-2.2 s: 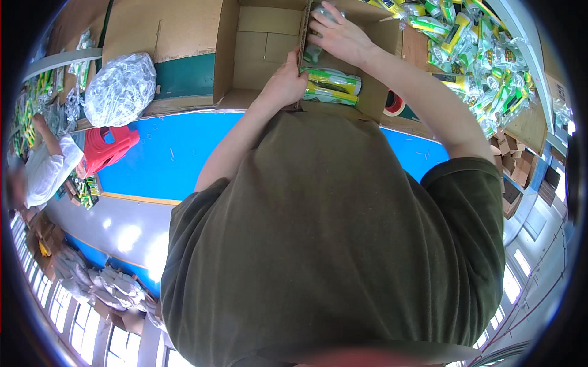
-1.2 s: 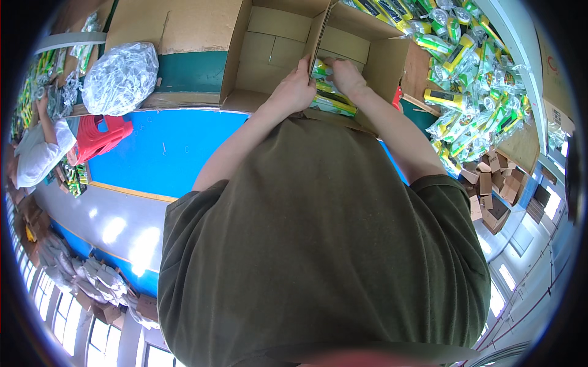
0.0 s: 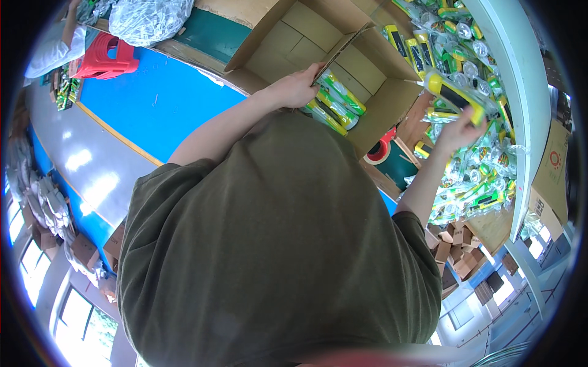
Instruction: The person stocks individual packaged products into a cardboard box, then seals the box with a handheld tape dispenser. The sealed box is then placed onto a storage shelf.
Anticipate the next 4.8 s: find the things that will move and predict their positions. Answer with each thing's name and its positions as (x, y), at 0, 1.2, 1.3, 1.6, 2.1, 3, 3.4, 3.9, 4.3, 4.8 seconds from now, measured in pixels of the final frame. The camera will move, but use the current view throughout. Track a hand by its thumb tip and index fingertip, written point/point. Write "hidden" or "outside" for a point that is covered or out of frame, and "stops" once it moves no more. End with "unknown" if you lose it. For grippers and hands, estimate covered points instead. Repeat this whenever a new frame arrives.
bagged green and yellow flashlight: (457, 96) (349, 86) stops
bagged green and yellow flashlight: (464, 118) (464, 118) (464, 118) (432, 113) (430, 111) (366, 73) (359, 70) (353, 73) (360, 71) (360, 71)
left hand: (318, 89)/(320, 67) (323, 89)/(325, 67) (321, 88)/(323, 66) (314, 87)/(311, 63) (317, 87)/(314, 63) (319, 87)/(323, 66) (320, 86)/(321, 64) (316, 89)/(319, 66) (311, 87)/(306, 63) (314, 86)/(309, 65)
right hand: (468, 107)/(479, 111) (338, 73)/(343, 68) (337, 74)/(342, 67) (422, 99)/(429, 100) (435, 108)/(430, 103) (357, 75)/(362, 57) (358, 71)/(357, 57) (352, 75)/(350, 60) (388, 62)/(384, 47) (389, 60)/(402, 52)

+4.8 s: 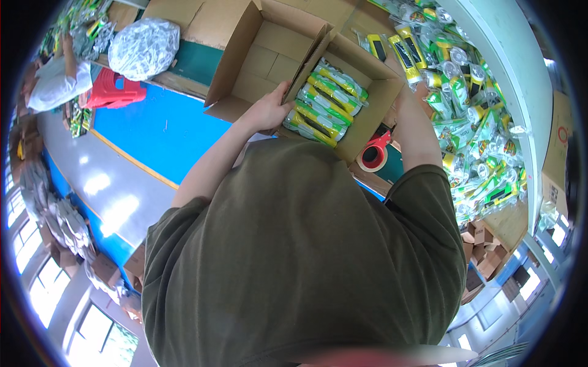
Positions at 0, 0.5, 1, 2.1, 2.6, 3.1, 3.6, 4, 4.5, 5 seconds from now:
bagged green and yellow flashlight: (379, 50) (351, 67) (346, 68) (351, 69) (355, 65) (355, 65) (355, 65) hidden hidden hidden
bagged green and yellow flashlight: (449, 161) (449, 161) (449, 161) (449, 161) (432, 152) (348, 85) (328, 92) (358, 63) (355, 59) (355, 59)
left hand: (294, 102)/(288, 81) (298, 103)/(298, 83) (296, 105)/(298, 80) (295, 105)/(295, 82) (290, 92)/(287, 90) (300, 101)/(295, 90) (299, 117)/(305, 91) (298, 116)/(302, 86) (294, 111)/(299, 89) (294, 112)/(293, 88)
right hand: (375, 61)/(388, 50) (370, 85)/(374, 75) (357, 81)/(359, 67) (317, 76)/(341, 59) (435, 140)/(437, 159) (349, 110)/(368, 95) (329, 101)/(336, 78) (348, 69)/(350, 54) (380, 72)/(388, 61) (434, 113)/(428, 113)

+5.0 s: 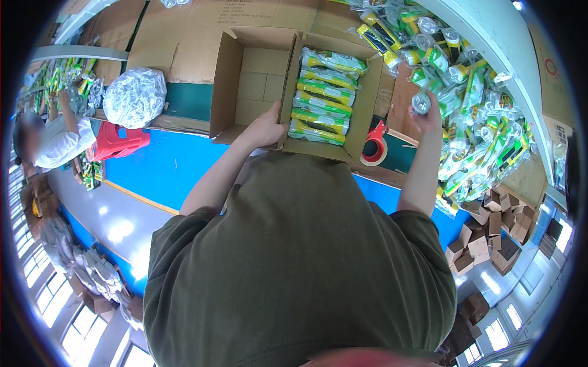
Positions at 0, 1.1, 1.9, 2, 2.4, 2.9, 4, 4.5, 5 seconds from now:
bagged green and yellow flashlight: (422, 102) (339, 108) (334, 81) stops
bagged green and yellow flashlight: hidden hidden (404, 111) (404, 111) (404, 111) (413, 115) (415, 81) (333, 120) (327, 110)
left hand: (286, 124)/(282, 102) (291, 123)/(290, 101) (297, 116)/(292, 85) stops
right hand: (427, 95)/(421, 96) (335, 60)/(335, 50) (337, 82)/(333, 67) (339, 87)/(336, 72) (346, 82)/(344, 72) (411, 111)/(423, 126) (394, 104)/(413, 82) (328, 114)/(334, 94) (332, 111)/(332, 104)

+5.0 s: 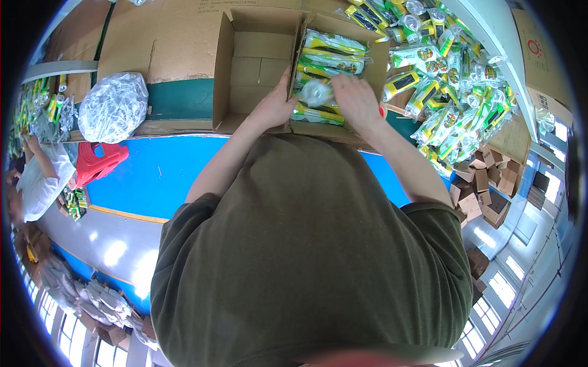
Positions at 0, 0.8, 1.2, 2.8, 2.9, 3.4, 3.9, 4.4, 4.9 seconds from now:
bagged green and yellow flashlight: (323, 92) (324, 71) (309, 72) stops
bagged green and yellow flashlight: hidden hidden hidden (367, 72) (379, 78) (274, 70) (300, 86) stops
red tape dispenser: (381, 111) (381, 111) (380, 117) (360, 121) stops
open cardboard box: (334, 81) (334, 81) (336, 81) (303, 77) stops
left hand: (297, 97)/(284, 69) (295, 98)/(282, 72) (292, 97)/(279, 74) (257, 89)/(248, 75) (260, 88)/(250, 74) (264, 89)/(254, 76) (264, 88)/(257, 73) (266, 90)/(258, 75) (265, 89)/(253, 74)
right hand: (333, 93)/(332, 86) (327, 70)/(330, 58) (370, 118)/(380, 109) (364, 78)/(359, 67) (375, 102)/(379, 80) (273, 78)/(268, 60) (310, 117)/(323, 99) (311, 98)/(316, 88) (299, 93)/(291, 76)

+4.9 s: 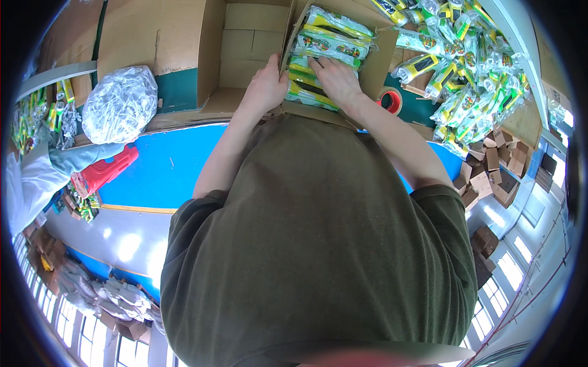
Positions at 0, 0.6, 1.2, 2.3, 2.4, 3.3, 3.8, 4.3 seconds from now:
bagged green and yellow flashlight: (416, 67) (416, 67) (418, 77) (316, 80) (315, 79) (326, 66) (314, 85) (316, 85)
left hand: (289, 73)/(273, 57) (281, 71)/(268, 55) (287, 71)/(272, 56) (292, 68)/(282, 51) (292, 68)/(282, 50) (300, 112)/(286, 56) (301, 116)/(286, 58) (296, 112)/(281, 58)
right hand: (323, 76)/(313, 59) (351, 56)/(349, 47) (414, 74)/(408, 69) (337, 101)/(339, 76) (336, 97)/(337, 73) (340, 91)/(343, 65) (321, 94)/(322, 76) (315, 88)/(314, 79)

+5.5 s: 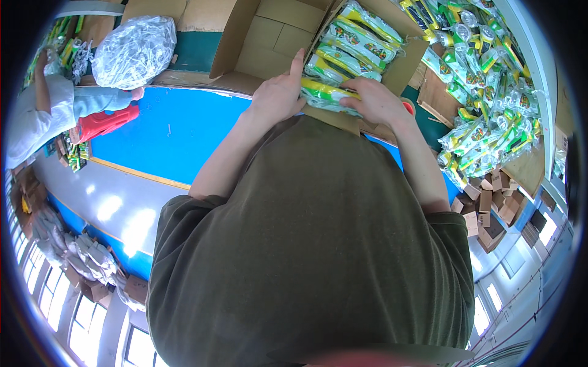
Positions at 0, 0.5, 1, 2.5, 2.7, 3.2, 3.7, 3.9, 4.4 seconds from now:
bagged green and yellow flashlight: (331, 95) (329, 93) (329, 95) (382, 78) (377, 37) (366, 65) (370, 77) (381, 72) (347, 95)
open cardboard box: (356, 62) (354, 63) (352, 66) (394, 77) stops
left hand: (304, 99)/(298, 51) (305, 102)/(301, 51) (305, 102)/(298, 52) (355, 111)/(365, 60) (365, 84)/(354, 33) (373, 9)/outside (411, 21)/outside (404, 88)/(393, 22) (325, 100)/(348, 85)
right hand: (342, 102)/(346, 89) (348, 108)/(353, 94) (354, 112)/(364, 101) (428, 77)/(420, 44) (410, 65)/(411, 41) (381, 73)/(370, 46) (363, 79)/(369, 50) (359, 85)/(377, 62) (372, 96)/(392, 80)

